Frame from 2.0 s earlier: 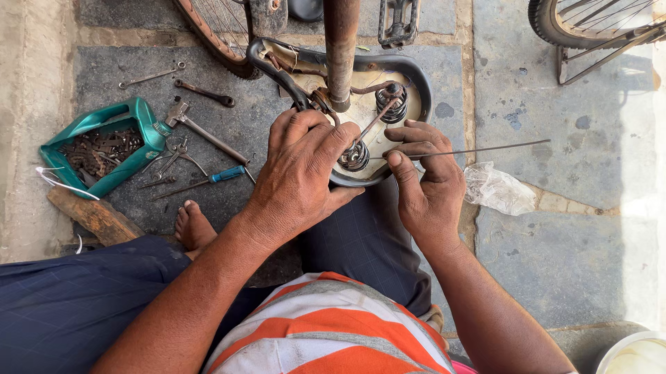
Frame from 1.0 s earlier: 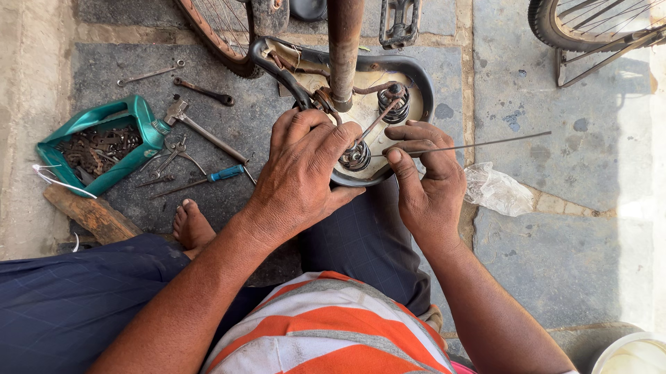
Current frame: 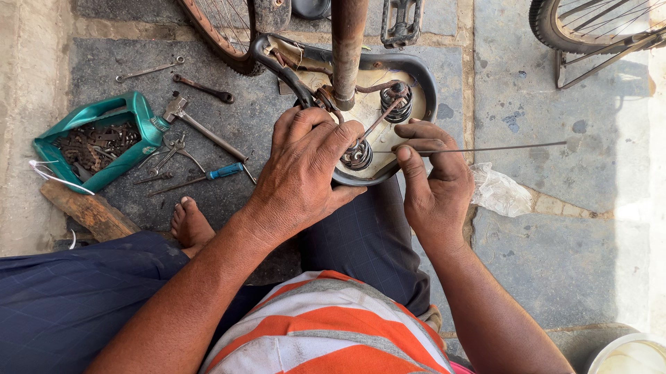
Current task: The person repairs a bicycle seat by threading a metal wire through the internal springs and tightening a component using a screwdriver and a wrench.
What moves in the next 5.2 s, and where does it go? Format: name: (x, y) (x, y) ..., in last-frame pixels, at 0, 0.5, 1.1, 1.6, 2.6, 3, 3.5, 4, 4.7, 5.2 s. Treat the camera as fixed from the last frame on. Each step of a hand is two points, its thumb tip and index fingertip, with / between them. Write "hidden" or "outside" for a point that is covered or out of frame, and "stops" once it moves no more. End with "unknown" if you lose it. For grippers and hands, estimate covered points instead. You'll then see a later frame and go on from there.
thin metal wire spoke: (469, 150) (469, 145) (472, 149) (467, 155) (446, 169) (445, 163) (454, 159) (452, 159) (460, 153) (459, 149)
left hand: (363, 194)/(361, 126) (364, 193)/(361, 126) (364, 194)/(362, 126) (363, 195)/(363, 126) (364, 192)/(366, 123) (368, 191)/(380, 124) (371, 192)/(375, 129) (370, 194)/(370, 132) (365, 200)/(376, 137) (370, 196)/(374, 136)
right hand: (399, 147)/(400, 146) (398, 151)/(401, 152) (404, 148)/(400, 150) (396, 150)/(397, 153) (380, 160)/(382, 155) (394, 156)/(384, 152) (409, 154)/(399, 139) (384, 154)/(385, 154) (391, 155)/(395, 153) (392, 153)/(392, 152)

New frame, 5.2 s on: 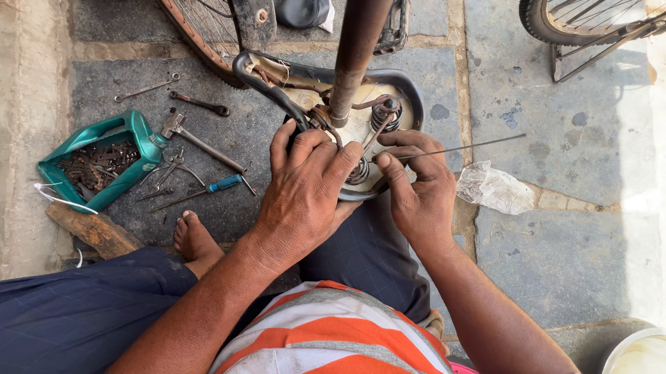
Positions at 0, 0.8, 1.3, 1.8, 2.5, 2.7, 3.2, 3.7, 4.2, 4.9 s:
thin metal wire spoke: (447, 151) (455, 151) (445, 166) (437, 190) (451, 175) (452, 174) (441, 180) (446, 182) (453, 182) (455, 179)
left hand: (362, 201)/(361, 142) (359, 204)/(359, 150) (358, 203)/(358, 148) (374, 204)/(378, 143) (364, 207)/(364, 147) (361, 207)/(356, 148) (344, 206)/(345, 145) stops
right hand: (381, 158)/(382, 157) (388, 156)/(390, 158) (376, 175)/(381, 174) (398, 182)/(384, 176) (403, 171)/(391, 171) (392, 173)/(386, 172) (373, 177)/(374, 171) (374, 176)/(376, 174) (382, 172)/(383, 170) (384, 170)/(386, 168)

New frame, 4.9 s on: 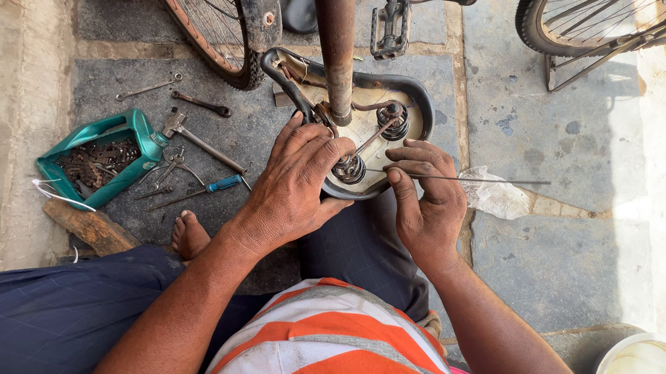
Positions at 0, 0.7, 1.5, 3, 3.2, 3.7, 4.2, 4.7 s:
thin metal wire spoke: (458, 179) (457, 180) (446, 186) (454, 192) (451, 195) (462, 194) (452, 212) (445, 211)
right hand: (389, 169)/(390, 167) (388, 172)/(390, 170) (385, 173)/(388, 169) (386, 183)/(387, 184) (389, 178)/(387, 177) (400, 174)/(395, 173) (393, 179)/(392, 169) (383, 183)/(387, 180)

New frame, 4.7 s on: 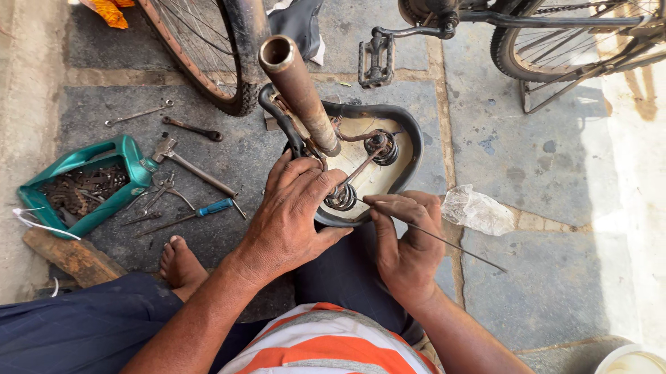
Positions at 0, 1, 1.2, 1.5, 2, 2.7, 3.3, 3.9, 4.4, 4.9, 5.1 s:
thin metal wire spoke: (433, 235) (435, 220) (438, 211) (432, 219) (438, 217) (436, 212) (416, 227) (413, 230) (409, 233) (411, 224) (405, 230)
left hand: (347, 231)/(340, 175) (346, 232)/(344, 174) (347, 231)/(343, 172) (347, 232)/(345, 171) (349, 232)/(342, 173) (346, 233)/(341, 175) (338, 231)/(328, 177) (332, 232)/(326, 177) (338, 231)/(329, 178) stops
right hand: (373, 208)/(377, 206) (376, 203)/(379, 199) (373, 206)/(375, 203) (373, 204)/(376, 199) (374, 204)/(379, 200) (372, 210)/(378, 207) (361, 214)/(374, 206) (361, 211)/(370, 208) stops

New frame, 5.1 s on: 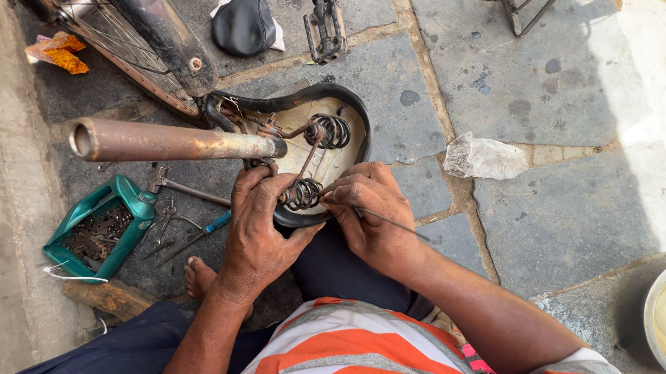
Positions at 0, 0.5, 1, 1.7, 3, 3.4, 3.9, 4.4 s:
black sprung bicycle seat with rusty post: (296, 148) (296, 148) (296, 149) (299, 148) (154, 252) (161, 243) (316, 165) (316, 199)
thin metal wire spoke: (376, 215) (379, 218) (381, 199) (471, 120) hidden hidden hidden hidden
small silver wrench: hidden hidden hidden hidden hidden hidden (387, 112) (466, 115)
left hand: (321, 226)/(293, 176) (322, 226)/(293, 176) (323, 227)/(292, 177) (322, 228)/(291, 173) (162, 287)/(154, 264) (201, 283)/(153, 257) (299, 257)/(256, 223) (332, 225)/(303, 175)
right hand: (324, 202)/(332, 199) (324, 203)/(329, 201) (329, 206)/(338, 202) (409, 143)/(421, 136) (282, 185)/(277, 180) (265, 165)/(272, 170) (366, 127)/(362, 96) (453, 126)/(452, 124)

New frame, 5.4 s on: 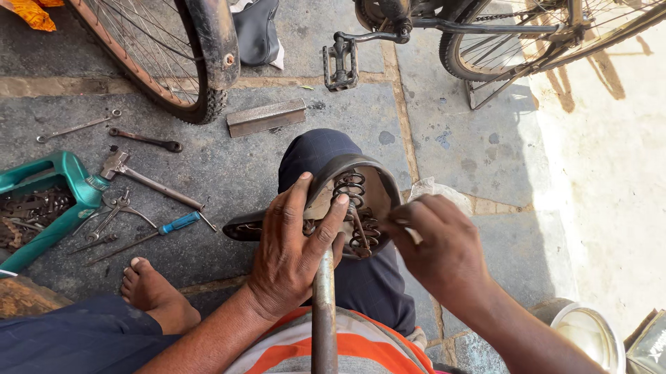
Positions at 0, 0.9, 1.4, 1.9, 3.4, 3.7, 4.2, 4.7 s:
black sprung bicycle seat with rusty post: (328, 211) (324, 199) (323, 196) (319, 197) (323, 201) (323, 200) (329, 203) (332, 204)
small silver wrench: (412, 234) (429, 217) (407, 216) (385, 214) (401, 223) (386, 213) (390, 231) (403, 224)
left hand: (338, 237)/(344, 197) (334, 227)/(340, 192) (336, 223)/(347, 195) (335, 221)/(340, 189) (335, 227)/(341, 194) (337, 226)/(341, 195) (343, 229)/(347, 198) (344, 232)/(348, 201)
right hand: (383, 224)/(396, 221) (456, 222)/(447, 209) (406, 243)/(382, 216) (409, 239)/(397, 213) (419, 232)/(413, 219) (414, 235)/(400, 207) (401, 241)/(402, 234) (430, 241)/(419, 219)

